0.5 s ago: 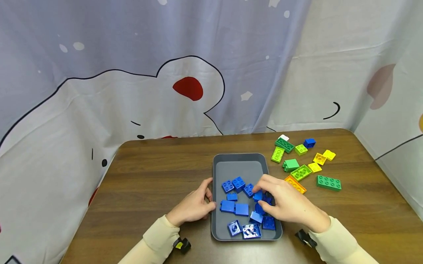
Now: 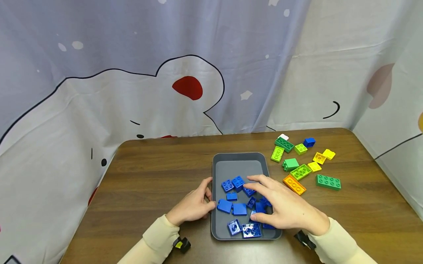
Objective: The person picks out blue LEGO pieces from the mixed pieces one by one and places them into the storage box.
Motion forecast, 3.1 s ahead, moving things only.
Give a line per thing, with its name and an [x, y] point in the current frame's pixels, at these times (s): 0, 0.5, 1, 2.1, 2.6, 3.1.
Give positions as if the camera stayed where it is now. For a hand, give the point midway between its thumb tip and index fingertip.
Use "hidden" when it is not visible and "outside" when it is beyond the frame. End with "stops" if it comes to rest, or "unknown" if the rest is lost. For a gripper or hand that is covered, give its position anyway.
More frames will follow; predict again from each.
right hand: [244, 199] [250, 193] [273, 166] [299, 142] [302, 140] unknown

